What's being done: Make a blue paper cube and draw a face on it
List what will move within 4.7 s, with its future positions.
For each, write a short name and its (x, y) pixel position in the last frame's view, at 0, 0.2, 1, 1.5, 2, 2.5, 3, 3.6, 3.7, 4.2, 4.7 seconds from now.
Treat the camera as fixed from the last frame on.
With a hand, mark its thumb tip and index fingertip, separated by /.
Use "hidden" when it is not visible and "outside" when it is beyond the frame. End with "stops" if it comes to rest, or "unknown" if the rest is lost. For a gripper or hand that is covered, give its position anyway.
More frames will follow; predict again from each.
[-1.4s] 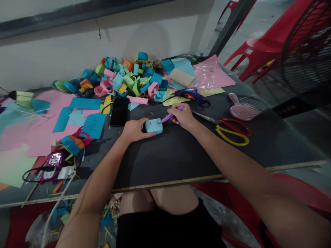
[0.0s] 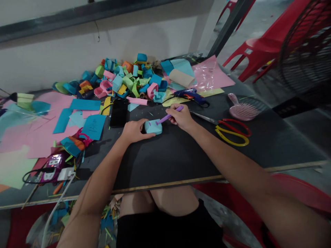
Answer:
light blue paper cube: (154, 127) (155, 127) (155, 128) (155, 135) (154, 135) (161, 128) (160, 128) (159, 128) (160, 130) (157, 126) (158, 127)
purple marker: (170, 115) (167, 116) (164, 118) (166, 120) (168, 117) (170, 111) (172, 107) (170, 108) (171, 107) (168, 117) (167, 116)
left hand: (155, 135)/(148, 122) (155, 135)/(148, 121) (155, 135)/(148, 122) (151, 143)/(153, 125) (148, 134)/(149, 119) (159, 140)/(149, 124) (155, 140)/(153, 121) (156, 140)/(160, 112) (158, 140)/(160, 114) (156, 136)/(153, 119) (157, 137)/(154, 120)
right hand: (164, 110)/(173, 114) (161, 110)/(170, 115) (158, 113)/(166, 117) (158, 116)/(169, 119) (162, 110)/(171, 117) (166, 104)/(174, 112) (172, 98)/(174, 110) (176, 98)/(173, 111) (177, 97)/(175, 111) (164, 110)/(172, 116) (163, 111)/(172, 117)

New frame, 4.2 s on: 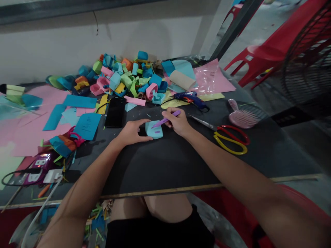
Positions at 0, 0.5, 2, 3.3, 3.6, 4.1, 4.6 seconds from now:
purple marker: (167, 120) (165, 120) (167, 120) (174, 112) (170, 110) (159, 115) (157, 116)
left hand: (153, 139)/(150, 121) (154, 140)/(151, 122) (154, 141)/(151, 122) (152, 139)/(148, 120) (127, 110)/(134, 116) (138, 117)/(137, 111) (139, 119)/(143, 117)
right hand: (163, 113)/(170, 120) (161, 113)/(170, 120) (161, 114)/(171, 121) (176, 99)/(177, 112) (171, 103)/(172, 108) (160, 112)/(161, 115) (158, 114)/(159, 115)

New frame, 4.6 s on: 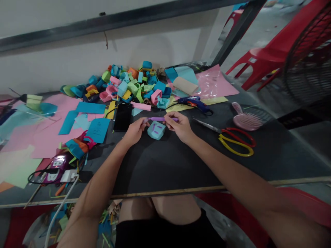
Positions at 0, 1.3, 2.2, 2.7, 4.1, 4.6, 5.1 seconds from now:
light blue paper cube: (156, 130) (156, 130) (156, 130) (156, 130) (155, 121) stops
purple marker: (163, 119) (162, 126) (163, 130) (165, 113) (166, 116) stops
pink paper strip: hidden hidden hidden hidden (95, 110) (142, 127) (152, 134)
left hand: (146, 122)/(149, 121) (151, 131)/(155, 124) (155, 138)/(162, 130) (130, 116)/(132, 112) (105, 111)/(104, 110) (139, 133)/(141, 134) (142, 137)/(142, 139)
right hand: (164, 118)/(165, 119) (163, 123)/(165, 131) (166, 123)/(177, 136) (169, 116)/(170, 119) (160, 127)/(155, 123) (160, 127)/(168, 108) (161, 132)/(153, 127)

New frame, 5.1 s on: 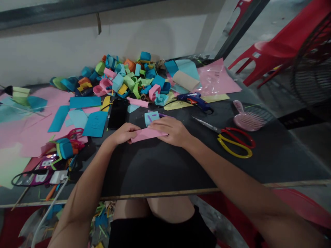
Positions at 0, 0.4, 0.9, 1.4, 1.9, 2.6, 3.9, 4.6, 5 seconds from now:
pink paper strip: (148, 134) (148, 130) (150, 135) (151, 134) (153, 131) (153, 128) stops
left hand: (138, 137)/(137, 139) (134, 128)/(130, 131) (146, 141)/(142, 137) (148, 141)/(142, 135) (145, 131)/(140, 133) (143, 127)/(137, 131) (149, 135)/(148, 129) stops
right hand: (157, 132)/(148, 127) (157, 130)/(155, 132) (156, 135)/(155, 137) (158, 134)/(157, 135) (160, 128)/(165, 131) (159, 124)/(169, 129) (164, 139)/(162, 126) (157, 131)/(155, 131) (161, 131)/(160, 131)

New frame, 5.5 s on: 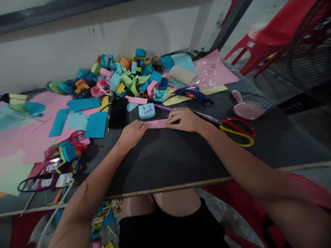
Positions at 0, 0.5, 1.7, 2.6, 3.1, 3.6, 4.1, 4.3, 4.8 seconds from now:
left hand: (146, 129)/(146, 128) (144, 125)/(144, 126) (149, 123)/(146, 121) (145, 124)/(146, 124) (142, 120)/(142, 121) (155, 134)/(159, 128) (156, 133)/(160, 124) (155, 133)/(157, 123) (150, 133)/(151, 124)
right hand: (165, 125)/(165, 127) (163, 123)/(164, 123) (162, 120)/(163, 123) (162, 118)/(161, 119) (163, 116)/(160, 116) (164, 118)/(159, 119) (165, 120)/(162, 122) (165, 121)/(162, 122) (168, 125)/(163, 125)

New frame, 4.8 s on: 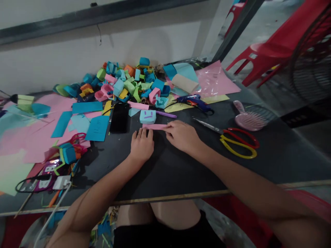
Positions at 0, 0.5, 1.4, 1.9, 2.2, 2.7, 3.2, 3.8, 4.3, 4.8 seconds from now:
pink paper strip: (156, 127) (159, 129) (160, 130) (163, 129) (162, 130) (162, 131) (156, 134) (158, 134) (153, 142) (157, 132)
left hand: (151, 139)/(152, 130) (152, 135)/(151, 132) (150, 134)/(152, 133) (147, 133)/(148, 131) (149, 133)/(148, 133) (149, 133)/(150, 133) (151, 140)/(156, 134) (158, 149)/(160, 138) (149, 139)/(154, 138) (150, 136)/(150, 134)
right hand: (168, 131)/(163, 131) (161, 130)/(162, 130) (167, 129)/(169, 128) (150, 151)/(149, 133) (159, 153)/(154, 134) (177, 141)/(171, 128) (159, 136)/(160, 132) (161, 130)/(155, 129) (159, 132)/(158, 131) (159, 134)/(163, 130)

